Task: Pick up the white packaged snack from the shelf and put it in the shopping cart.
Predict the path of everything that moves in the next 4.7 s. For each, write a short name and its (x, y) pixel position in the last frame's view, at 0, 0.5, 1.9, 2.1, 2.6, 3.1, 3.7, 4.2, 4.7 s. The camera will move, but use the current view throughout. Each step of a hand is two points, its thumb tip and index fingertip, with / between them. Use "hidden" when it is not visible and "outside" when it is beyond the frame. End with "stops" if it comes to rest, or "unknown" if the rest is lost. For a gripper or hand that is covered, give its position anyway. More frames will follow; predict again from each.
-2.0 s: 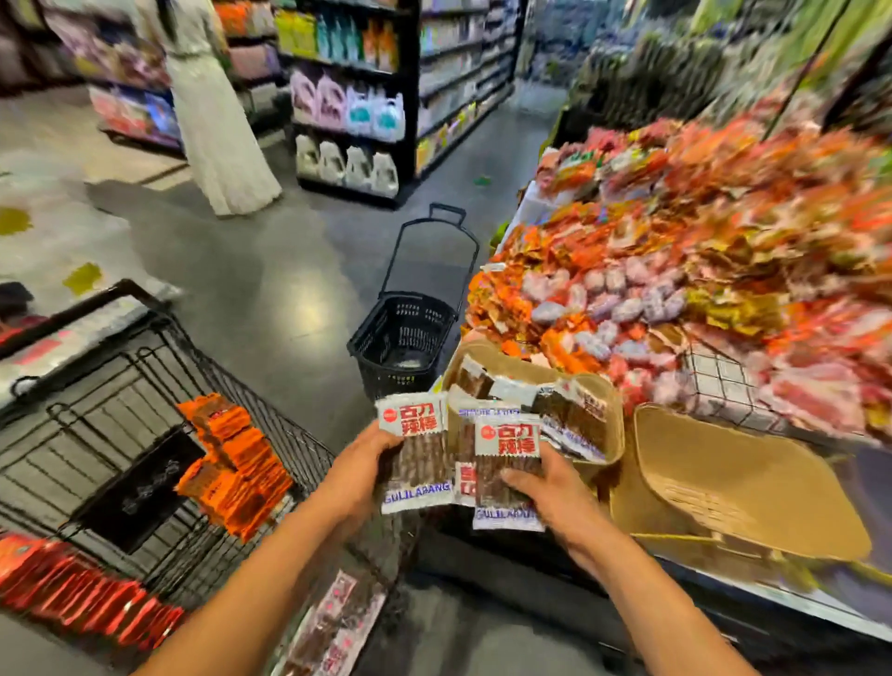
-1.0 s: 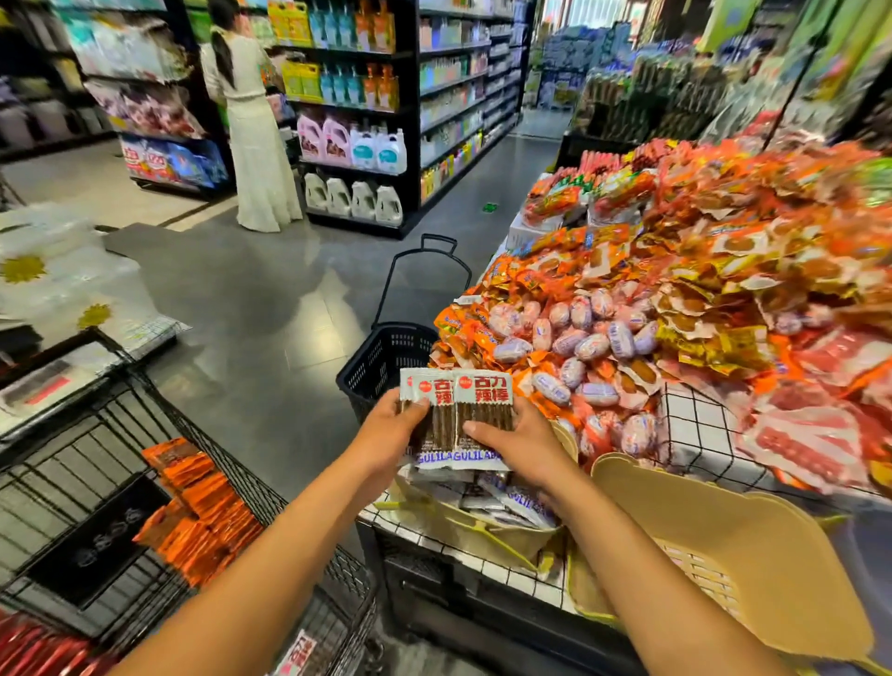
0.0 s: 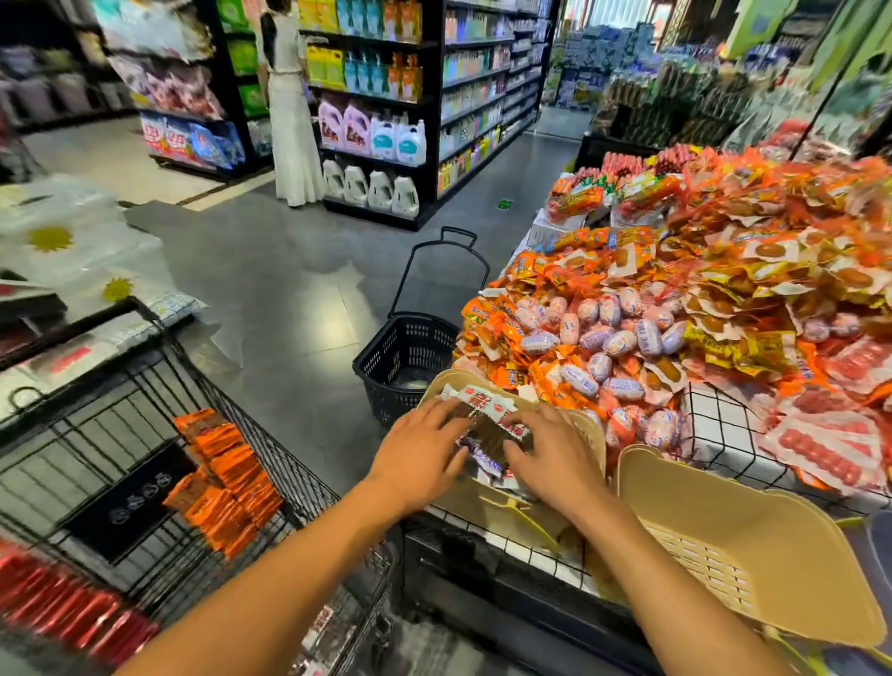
white spicy-stick snack packets: (286, 653) (286, 653) (303, 638) outside (281, 602) (123, 673) outside (126, 671) (316, 499)
white spicy-stick snack packets: hidden hidden (125, 624) (125, 624) (125, 624) (125, 624) (221, 657) (172, 593) (359, 504)
left hand: (459, 451)/(461, 422) (189, 654)/(203, 616) outside outside outside/(179, 658) (135, 665)/(124, 655) outside outside/(134, 650) (309, 496)/(322, 486)
right hand: (499, 443)/(496, 420) (275, 614)/(284, 603) (300, 641)/(301, 631) (290, 675)/(285, 664) (280, 599)/(272, 598) (228, 614)/(216, 616) outside/(284, 669) (262, 597)/(258, 595) (404, 501)/(416, 478)

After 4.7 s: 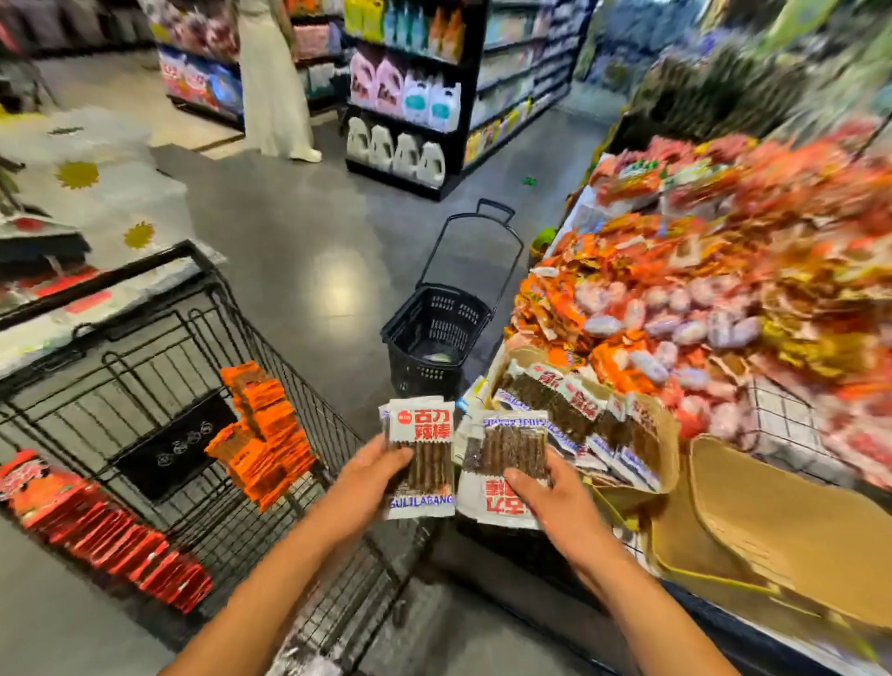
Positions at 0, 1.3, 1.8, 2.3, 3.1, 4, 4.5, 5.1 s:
white spicy-stick snack packets: (420, 459) (574, 395) (547, 393) hidden hidden hidden hidden hidden
white spicy-stick snack packets: (505, 468) (633, 414) (623, 424) hidden hidden hidden hidden hidden
white spicy-stick snack packet: (305, 668) (305, 668) (305, 668) (305, 668) (297, 672) (186, 648) (192, 668) (178, 656)
white spicy-stick snack packet: hidden hidden hidden hidden hidden (251, 667) (288, 670) (282, 613)
left hand: (408, 455)/(420, 447) (573, 400)/(570, 369) (411, 467)/(407, 430) (233, 645)/(215, 600) outside/(217, 636) (186, 652)/(178, 638) (189, 673)/(182, 661) (180, 657)/(177, 634)
right hand: (505, 469)/(510, 448) (654, 421)/(660, 398) (447, 463)/(437, 451) (316, 615)/(311, 608) (300, 674)/(314, 662) (233, 599)/(231, 609) (298, 675)/(304, 670) (304, 604)/(306, 607)

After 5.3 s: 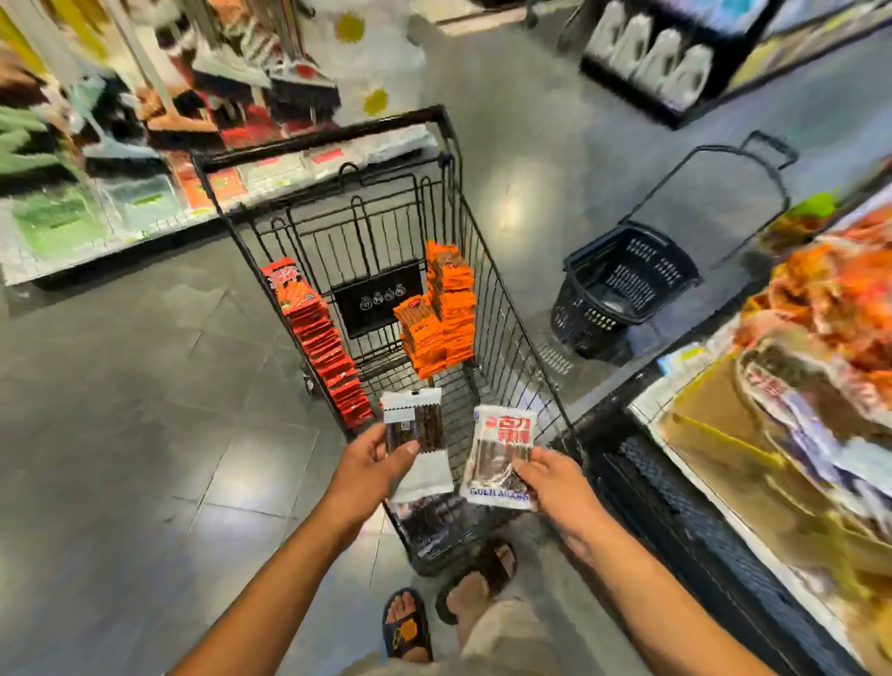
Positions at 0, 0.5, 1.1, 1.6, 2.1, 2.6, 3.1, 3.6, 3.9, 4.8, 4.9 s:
white spicy-stick snack packet: (417, 443) (736, 380) (843, 400) (811, 387) stops
white spicy-stick snack packet: (500, 456) (878, 458) outside outside stops
white spicy-stick snack packets: (429, 521) (429, 521) (429, 521) (429, 521) (429, 521) (429, 521) (429, 521) (417, 516) (417, 516) (374, 455) (366, 463)
left hand: (425, 448)/(428, 432) (730, 357)/(751, 366) (854, 390)/(839, 295) (850, 396)/(841, 348) (799, 399)/(786, 366) (451, 458)/(448, 433) (389, 504)/(368, 454) (388, 506)/(366, 454) (389, 503)/(368, 452) (374, 452)/(369, 438) (367, 458)/(364, 445)
right hand: (519, 464)/(509, 464) outside/(871, 477) outside outside (866, 440)/(862, 410) (522, 475)/(520, 455) (436, 507)/(440, 501) (417, 517)/(422, 518) (410, 517)/(418, 515) (394, 428)/(388, 425) (409, 445)/(408, 446)

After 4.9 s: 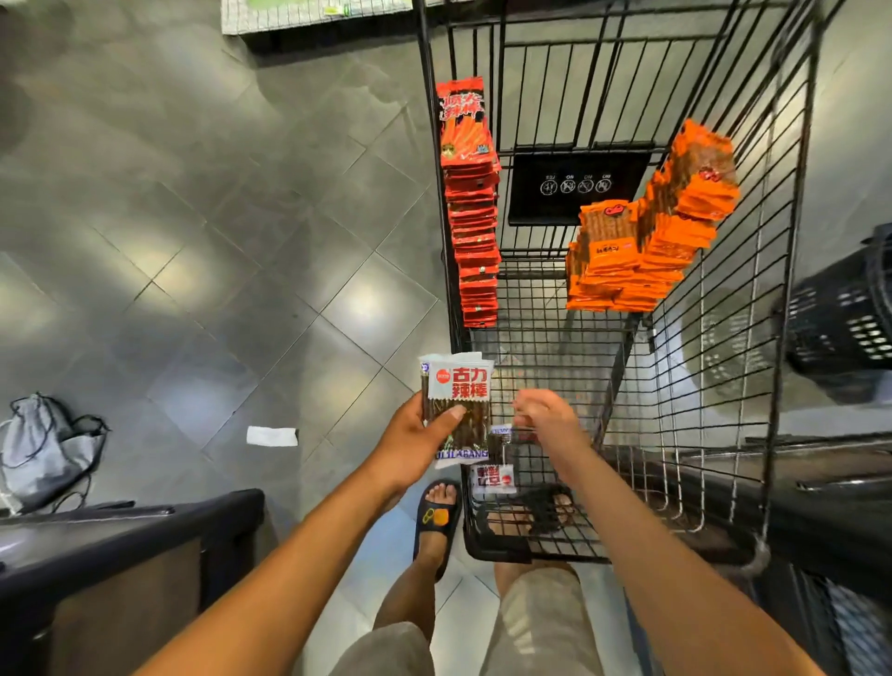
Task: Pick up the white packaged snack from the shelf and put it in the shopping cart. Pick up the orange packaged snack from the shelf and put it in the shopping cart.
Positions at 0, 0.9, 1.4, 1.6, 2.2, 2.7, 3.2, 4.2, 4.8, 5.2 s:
white spicy-stick snack packets: (457, 408) (484, 414) outside outside outside outside stops
white spicy-stick snack packet: (493, 461) (574, 452) outside hidden hidden outside hidden hidden hidden hidden
black wire shopping cart: (592, 286) (592, 286) (592, 286) (592, 286) (592, 286) (592, 286) (592, 286) (567, 288) (559, 317) (556, 347)
left hand: (461, 408)/(464, 387) (492, 425)/(502, 401) outside unknown
right hand: (517, 400)/(515, 398) (589, 462)/(586, 455) outside unknown

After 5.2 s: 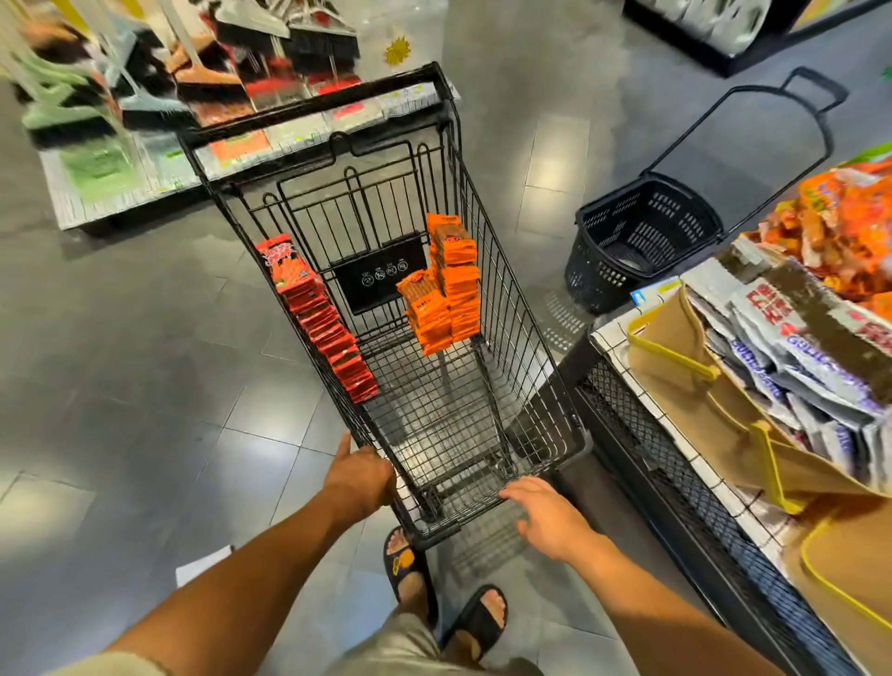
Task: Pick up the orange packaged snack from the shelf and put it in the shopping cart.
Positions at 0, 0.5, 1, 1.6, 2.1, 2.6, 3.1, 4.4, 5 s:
orange snack packets: hidden hidden (450, 229) (440, 224) (400, 225) (391, 248) (419, 225) outside outside
orange snack packet: hidden hidden hidden hidden (437, 211) (449, 227) (483, 200) outside outside
left hand: (391, 496)/(388, 489) (396, 456)/(406, 435) (401, 311)/(412, 289) (417, 257)/(423, 259) (416, 239)/(423, 240) (401, 261)/(401, 257) (433, 239)/(436, 233) outside outside
right hand: (519, 520)/(500, 485) (510, 465)/(501, 443) (459, 301)/(455, 290) (450, 244)/(458, 237) (427, 234)/(434, 237) (467, 240)/(466, 238) (504, 236)/(500, 215) outside outside

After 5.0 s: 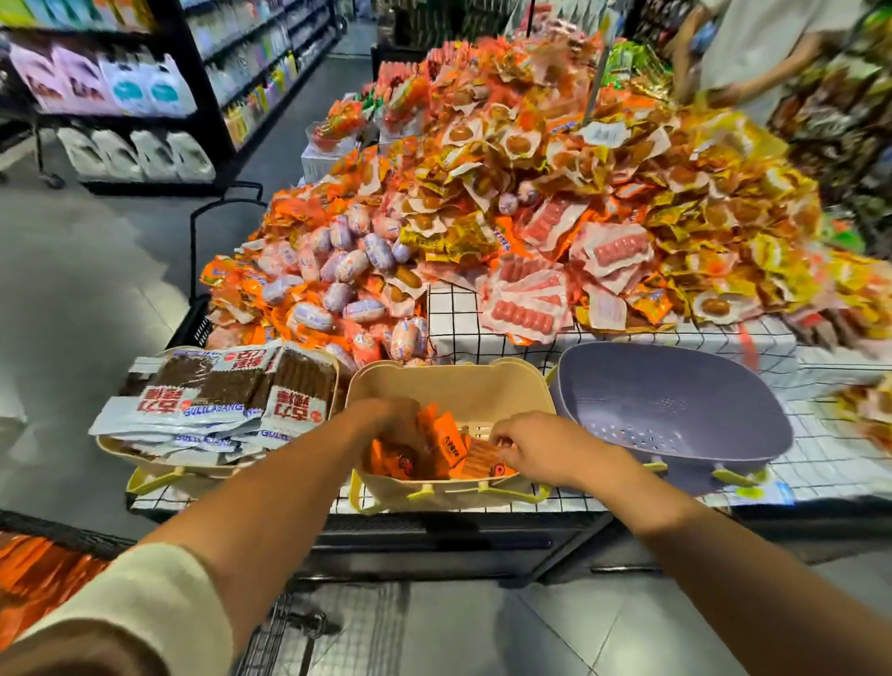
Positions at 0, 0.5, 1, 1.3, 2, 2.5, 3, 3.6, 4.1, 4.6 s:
orange snack packets: (404, 446) (417, 448) (392, 467) (373, 481) hidden hidden hidden hidden hidden hidden
orange snack packet: (478, 457) (468, 461) (430, 483) (404, 499) hidden hidden hidden hidden hidden hidden
left hand: (427, 455)/(416, 439) (427, 451)/(415, 434) (274, 494)/(280, 455) (40, 655)/(33, 600) outside outside outside outside outside outside
right hand: (498, 451)/(492, 450) (488, 454)/(479, 451) (331, 461)/(317, 452) (110, 568)/(89, 558) outside outside outside outside outside/(0, 555) outside

